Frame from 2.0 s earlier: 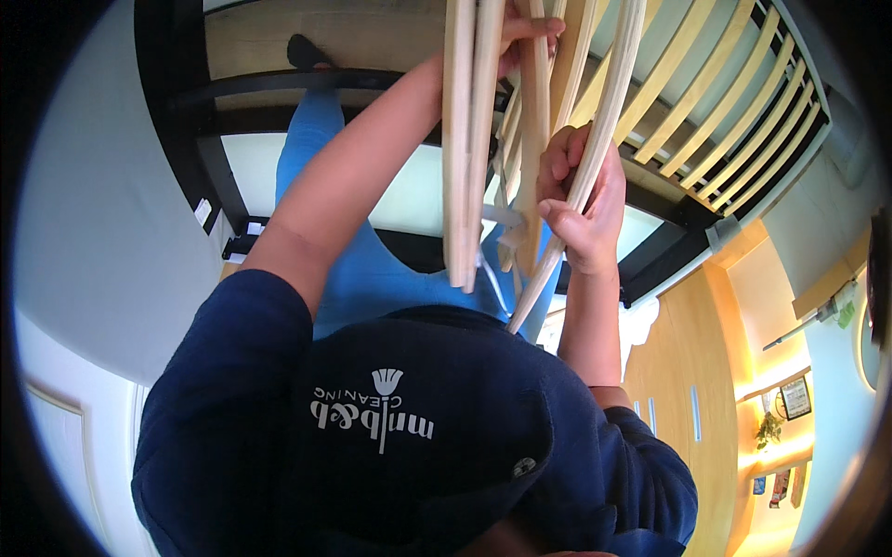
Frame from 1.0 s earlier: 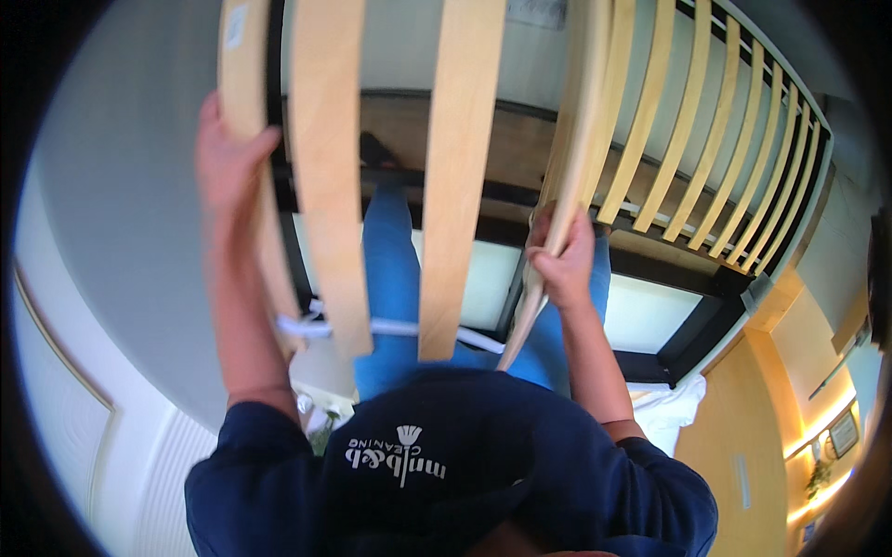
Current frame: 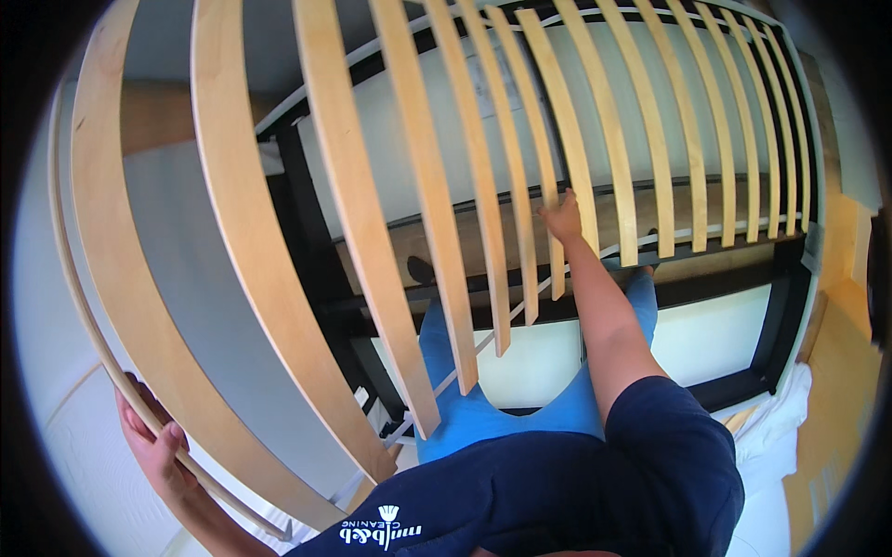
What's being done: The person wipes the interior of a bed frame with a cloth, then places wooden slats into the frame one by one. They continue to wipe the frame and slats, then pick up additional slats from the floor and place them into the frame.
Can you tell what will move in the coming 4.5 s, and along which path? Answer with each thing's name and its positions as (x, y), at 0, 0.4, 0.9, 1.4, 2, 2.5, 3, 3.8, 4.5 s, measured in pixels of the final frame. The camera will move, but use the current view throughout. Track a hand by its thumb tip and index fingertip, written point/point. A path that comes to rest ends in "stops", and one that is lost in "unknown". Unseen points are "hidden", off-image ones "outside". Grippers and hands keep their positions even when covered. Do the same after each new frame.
strap-linked set of wooden slats: (439, 174) (380, 220) (381, 211) (387, 201) (387, 203) (395, 238) (392, 202) (407, 184) (409, 182)
left hand: (176, 418)/(133, 365) (203, 369)/(163, 337) (258, 296)/(236, 283) (287, 276)/(270, 267) (281, 267)/(264, 257) (278, 256)/(259, 251) (293, 263)/(275, 256) (323, 253)/(309, 242) (322, 249)/(309, 237)
right hand: (539, 209)/(567, 189) (546, 212)/(562, 208) (550, 209)/(569, 200) (559, 212)/(575, 205) (553, 200)/(569, 197) (546, 191)/(574, 188) (553, 199)/(584, 193) (563, 195)/(586, 194) (564, 195)/(587, 193)

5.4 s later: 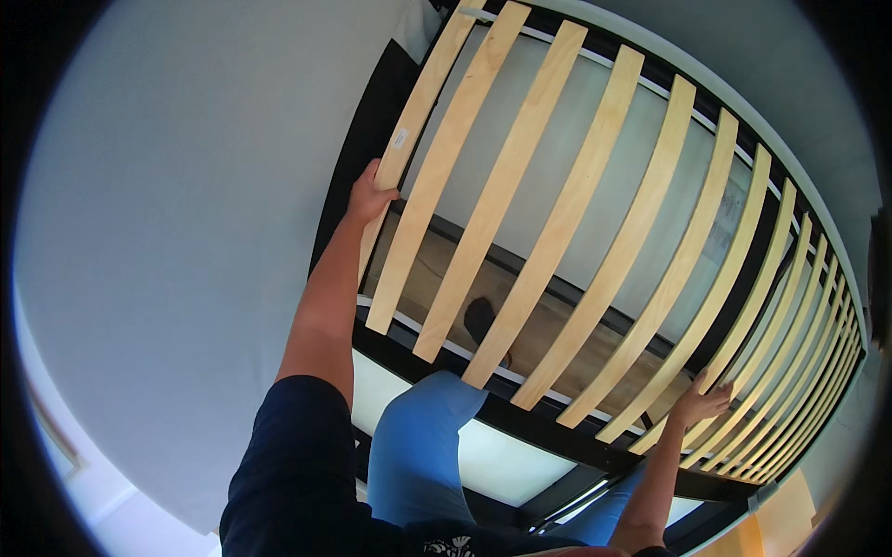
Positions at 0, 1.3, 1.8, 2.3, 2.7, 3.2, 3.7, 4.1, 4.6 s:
strap-linked set of wooden slats: (596, 234) (577, 221) (562, 208) (595, 228) (619, 245) (594, 228) (568, 213) stops
left hand: (398, 195)/(388, 164) (377, 194)/(368, 166) (377, 181)/(358, 151) (357, 200)/(342, 156) (374, 301)/(339, 268) (368, 192)/(348, 172) (384, 187)/(375, 180) (385, 194)/(366, 189) (378, 185)/(358, 177)
right hand: (704, 370)/(723, 377) (485, 122)/(552, 115) (635, 340)/(678, 319) (665, 438)/(694, 421) (686, 466)/(710, 449) (636, 423)/(660, 393) (549, 418)/(567, 387) (569, 420)/(582, 392) (568, 414)/(580, 388)

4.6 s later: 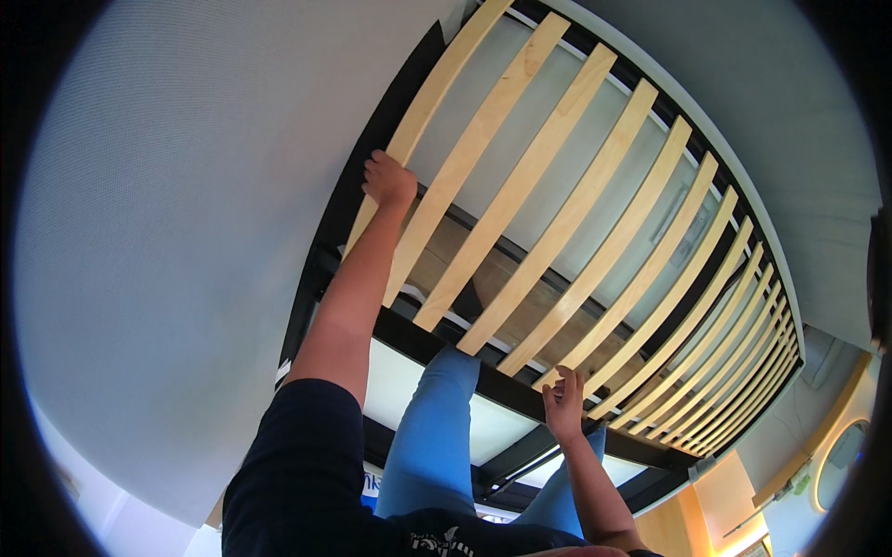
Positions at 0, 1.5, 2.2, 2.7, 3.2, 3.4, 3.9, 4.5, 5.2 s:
strap-linked set of wooden slats: (564, 223) (540, 247) (536, 236) (539, 249) (561, 245) (589, 231) stops
left hand: (398, 170)/(379, 159) (417, 156)/(390, 148) (368, 243)/(346, 235) (373, 240)/(347, 231) (430, 259)/(404, 215) (409, 263)/(397, 216) (516, 419)/(533, 385) (679, 440)/(705, 417) (664, 376)/(687, 350)
right hand: (548, 388)/(559, 369) (442, 111)/(446, 95) (448, 56)/(481, 51) (459, 55)/(483, 54) (608, 338)/(632, 323) (638, 381)/(661, 375) (689, 433)/(697, 437) (608, 500)/(615, 497) (686, 483)/(684, 480)

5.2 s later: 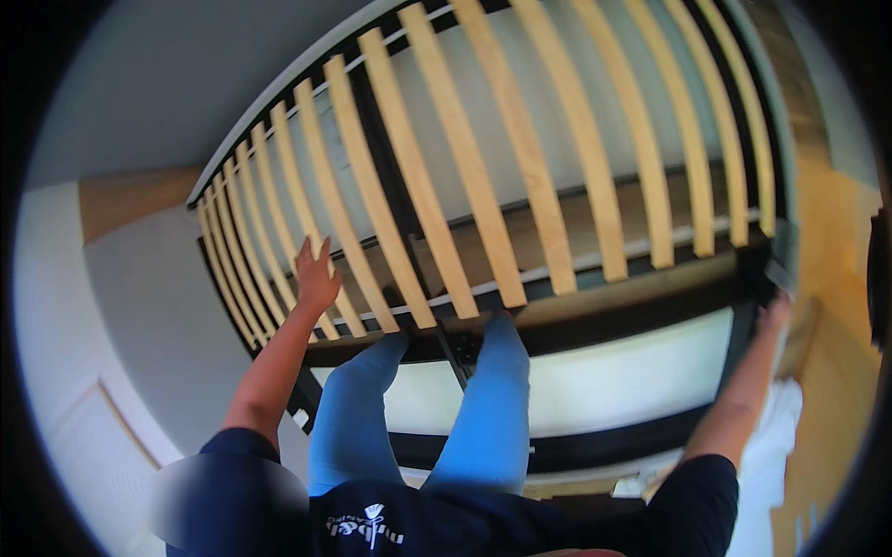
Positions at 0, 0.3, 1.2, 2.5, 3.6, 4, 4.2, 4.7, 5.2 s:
gray cloth: (783, 255) (787, 239) (790, 271) (368, 68) (461, 17) (482, 9) (517, 1) outside outside
left hand: (335, 274)/(326, 239) (324, 233)/(313, 203) (253, 117)/(242, 97) (285, 108)/(282, 102) (399, 38)/(388, 28) (400, 42)/(387, 33) (395, 43)/(381, 35) stops
right hand: (778, 287)/(777, 284) (800, 226)/(797, 227) (789, 262)/(793, 259) (380, 61)/(389, 53) (484, 5)/(499, 11) (449, 26)/(456, 22) (521, 7)/(529, 6) outside outside

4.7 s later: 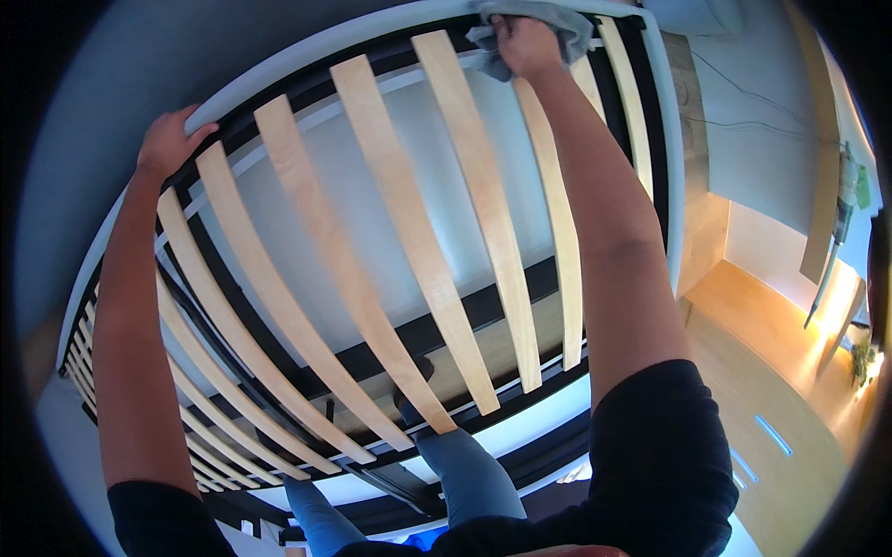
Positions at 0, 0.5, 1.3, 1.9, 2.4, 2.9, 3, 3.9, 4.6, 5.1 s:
gray cloth: (532, 28) (590, 24) (640, 24) (675, 41) (596, 12) outside (461, 29) (490, 216) (509, 69) (757, 186)
right hand: (493, 21)/(501, 23) (558, 13)/(566, 19) (633, 23)/(647, 25) (646, 35)/(655, 40) (553, 32)/(563, 26) (523, 12)/(525, 12) (420, 46)/(428, 34) (519, 178)/(517, 167) (513, 47)/(535, 27) (777, 180)/(784, 187)

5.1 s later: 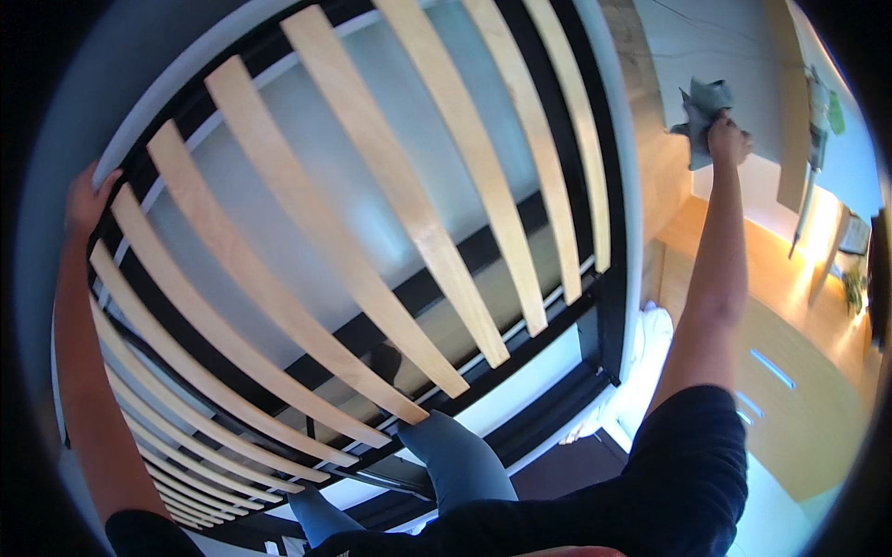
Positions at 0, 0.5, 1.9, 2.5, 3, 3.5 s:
gray cloth: (704, 117) (649, 127) (348, 111) (387, 136) (375, 236) (337, 261)
right hand: (726, 109)/(735, 116) (691, 148)/(704, 123) (315, 126)/(316, 100) (377, 166)/(383, 138) (402, 239)/(389, 220) (376, 355)/(365, 325)

